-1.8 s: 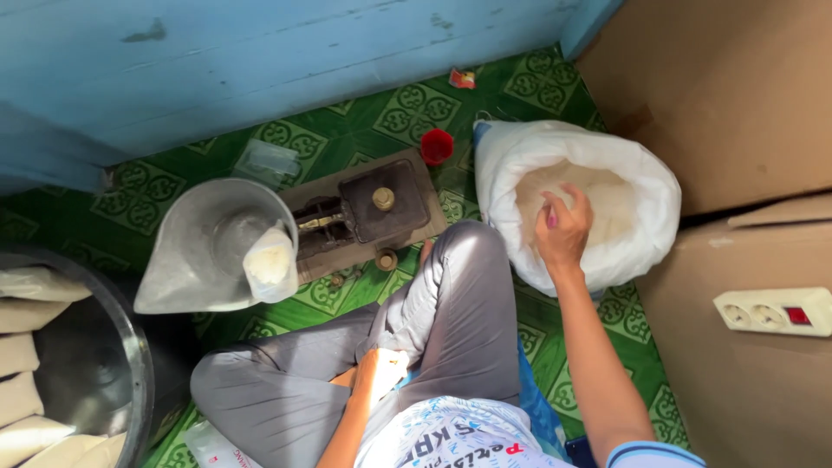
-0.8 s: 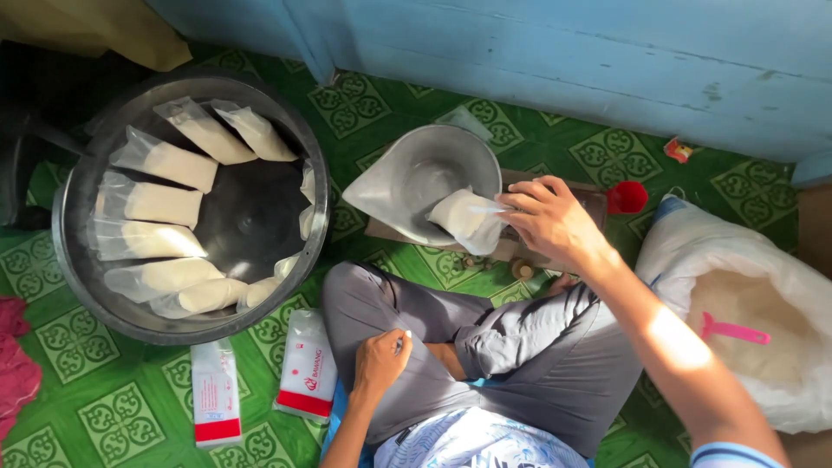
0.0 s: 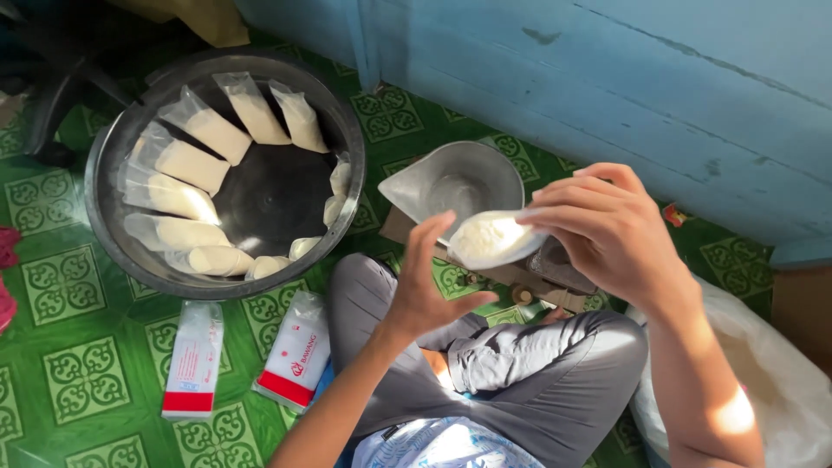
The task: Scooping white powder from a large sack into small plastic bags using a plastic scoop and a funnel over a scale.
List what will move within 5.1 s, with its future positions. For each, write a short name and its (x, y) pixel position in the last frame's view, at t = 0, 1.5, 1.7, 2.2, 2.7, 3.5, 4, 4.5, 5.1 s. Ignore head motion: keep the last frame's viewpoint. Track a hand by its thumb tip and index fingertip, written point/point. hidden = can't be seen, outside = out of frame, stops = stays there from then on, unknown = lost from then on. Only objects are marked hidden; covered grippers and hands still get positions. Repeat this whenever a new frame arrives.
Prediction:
clear plastic bag of white powder: (494, 239) (503, 260) (501, 261) (521, 300) (524, 305) (517, 310) (522, 304) (506, 286) (503, 290)
left hand: (494, 294)/(456, 225) (530, 327)/(508, 258) (532, 322)/(505, 260) (547, 343)/(522, 258) (538, 328)/(519, 279) (525, 307)/(515, 285) (516, 322)/(513, 267) (502, 292)/(508, 269) (506, 288)/(507, 283)
right hand: (532, 214)/(523, 225) (504, 307)/(509, 292) (509, 316)/(508, 291) (594, 315)/(532, 247) (604, 342)/(537, 234) (568, 280)/(514, 277) (560, 286)/(513, 271) (524, 284)/(512, 258) (521, 291)/(520, 265)

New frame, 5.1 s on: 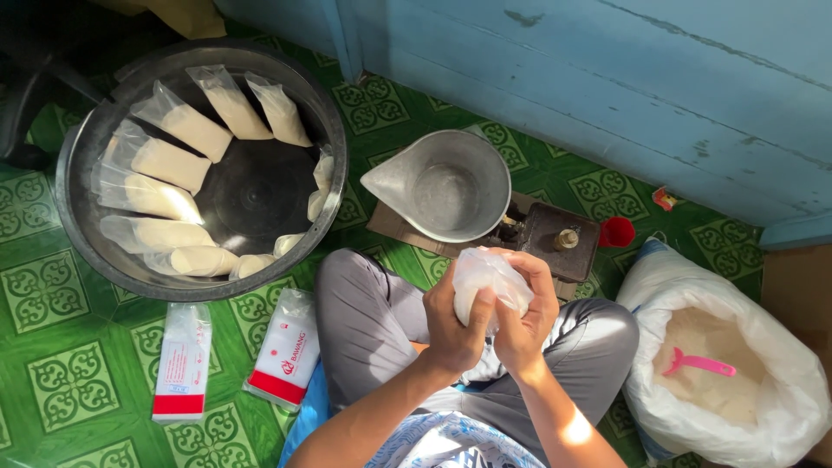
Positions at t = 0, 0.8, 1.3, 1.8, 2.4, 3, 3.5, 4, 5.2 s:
clear plastic bag of white powder: (489, 286) (490, 295) (489, 283) (483, 279) (480, 267) (490, 256) (496, 237) (475, 214) (500, 193)
left hand: (490, 290)/(491, 283) (468, 285)/(496, 271) (460, 278)/(484, 272) (459, 281)/(482, 262) (500, 318)/(479, 232) (493, 294)/(486, 229) (492, 293)/(485, 255) (464, 223)/(452, 180) (504, 209)/(504, 202)
right hand: (506, 290)/(504, 263) (534, 283)/(499, 249) (549, 290)/(544, 221) (528, 288)/(519, 249) (556, 249)/(532, 236) (573, 222)/(547, 217) (584, 201)/(560, 204) (550, 209)/(511, 193) (540, 173)/(525, 182)

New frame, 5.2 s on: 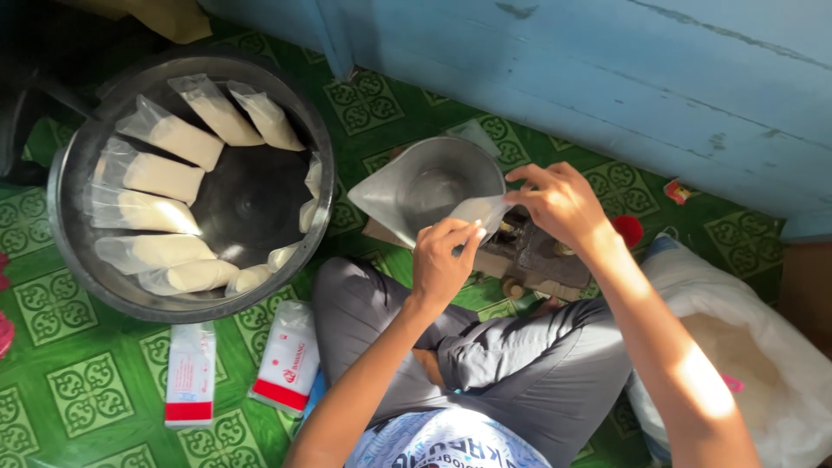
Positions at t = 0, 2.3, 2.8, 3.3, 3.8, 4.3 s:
left hand: (482, 233)/(482, 225) (556, 395)/(592, 366) (582, 453)/(616, 438) (600, 457)/(632, 426) (565, 462)/(629, 375) (610, 440)/(650, 398)

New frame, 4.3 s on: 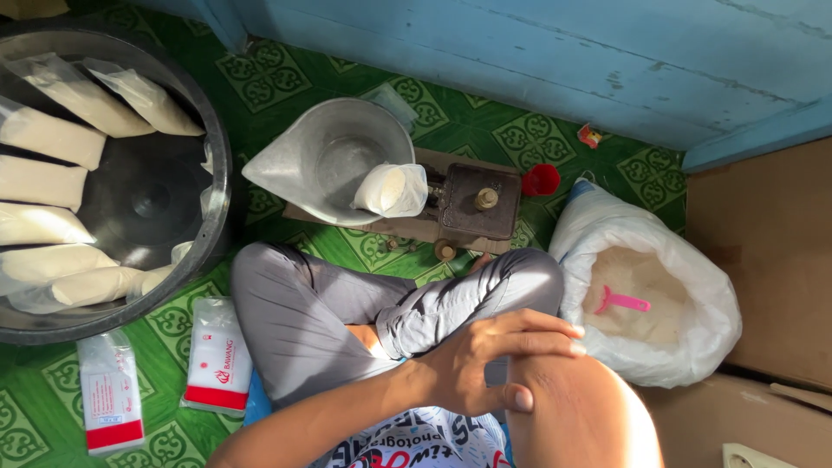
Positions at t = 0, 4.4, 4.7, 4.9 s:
pink plastic scoop: (620, 300) (711, 303) (673, 268) (599, 243)

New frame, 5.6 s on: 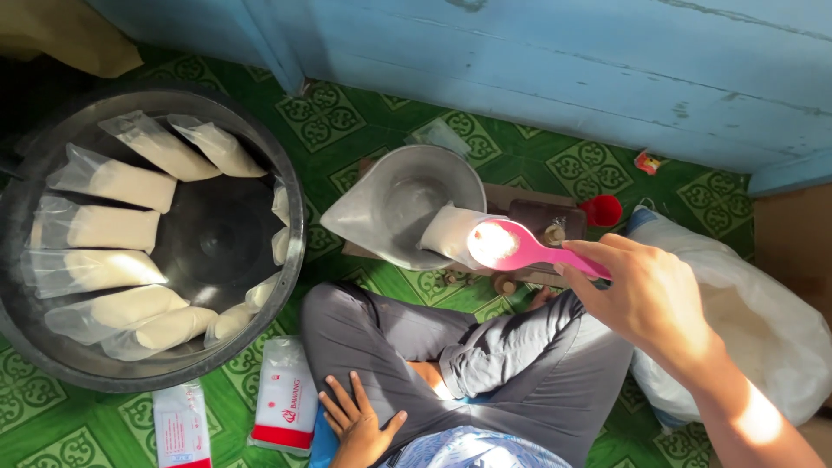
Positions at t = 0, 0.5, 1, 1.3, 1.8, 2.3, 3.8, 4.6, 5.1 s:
pink plastic scoop: (537, 252) (498, 241) (488, 244) (487, 241) (486, 241) (534, 253) (734, 326) (757, 349) (795, 353)
right hand: (570, 273)/(571, 249) (520, 256)/(529, 238) (509, 252)/(519, 244) (507, 250)/(520, 242) (507, 252)/(522, 246) (564, 276)/(570, 257) (726, 353)/(729, 344) (760, 384)/(759, 375) (801, 389)/(806, 381)

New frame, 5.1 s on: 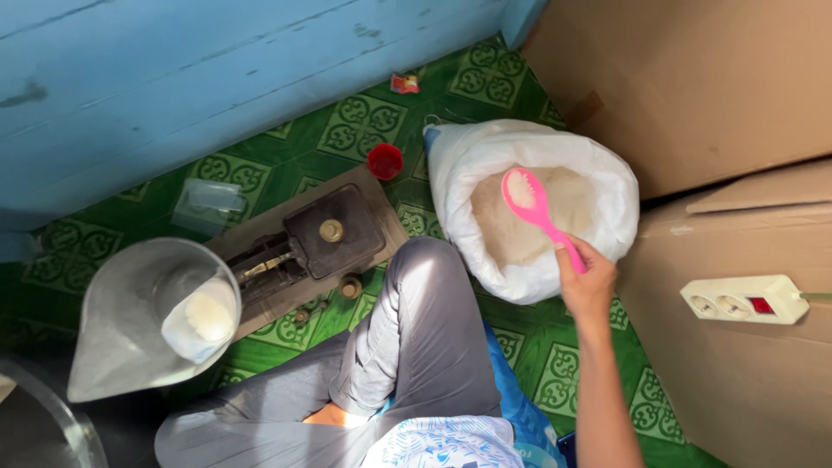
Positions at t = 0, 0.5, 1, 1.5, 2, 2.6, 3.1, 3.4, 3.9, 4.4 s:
pink plastic scoop: (541, 217) (466, 240) (246, 362) (114, 416) (93, 421) (114, 404) (119, 404) (114, 399) (113, 397) (113, 406)
right hand: (559, 248)/(562, 236) (502, 264)/(507, 238) (285, 378)/(279, 347) (136, 429)/(141, 391) (107, 436)/(124, 398) (130, 411)/(134, 379) (133, 411)/(148, 387) (128, 408)/(146, 381) (129, 403)/(153, 386) (138, 414)/(135, 392)

